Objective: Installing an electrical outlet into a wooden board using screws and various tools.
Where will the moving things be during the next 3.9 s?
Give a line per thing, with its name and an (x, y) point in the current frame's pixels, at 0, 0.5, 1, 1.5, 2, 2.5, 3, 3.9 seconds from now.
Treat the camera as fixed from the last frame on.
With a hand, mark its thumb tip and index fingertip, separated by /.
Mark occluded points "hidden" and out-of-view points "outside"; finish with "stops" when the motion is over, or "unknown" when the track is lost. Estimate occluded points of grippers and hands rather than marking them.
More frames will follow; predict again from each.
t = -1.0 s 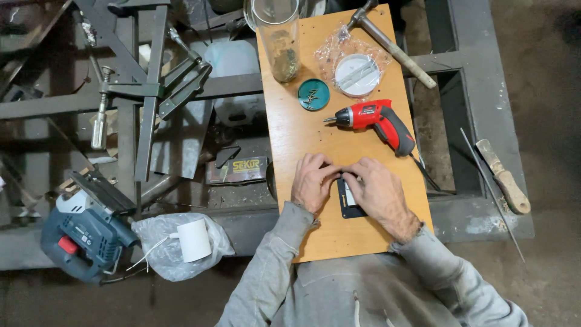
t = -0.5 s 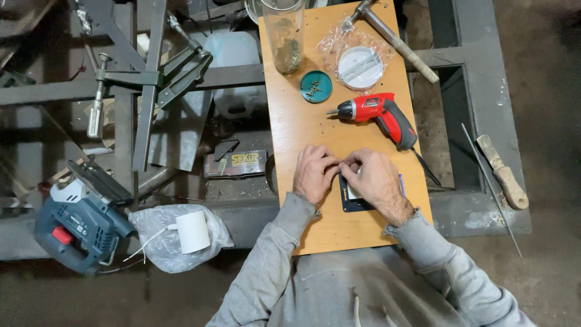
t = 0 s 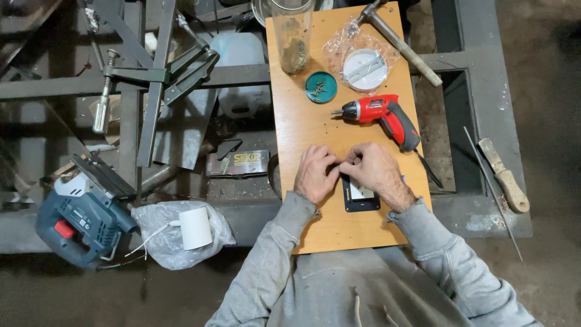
red and black cordless screwdriver: (383, 112) (383, 112) (391, 108) (407, 163) (396, 161) (380, 157) (364, 151) (359, 156)
right hand: (344, 168)/(352, 164) (399, 128)/(419, 112) (399, 123)/(405, 122) (417, 183)/(433, 159) (405, 182)/(422, 158) (392, 175)/(407, 149) (353, 166)/(399, 155) (346, 173)/(398, 155)

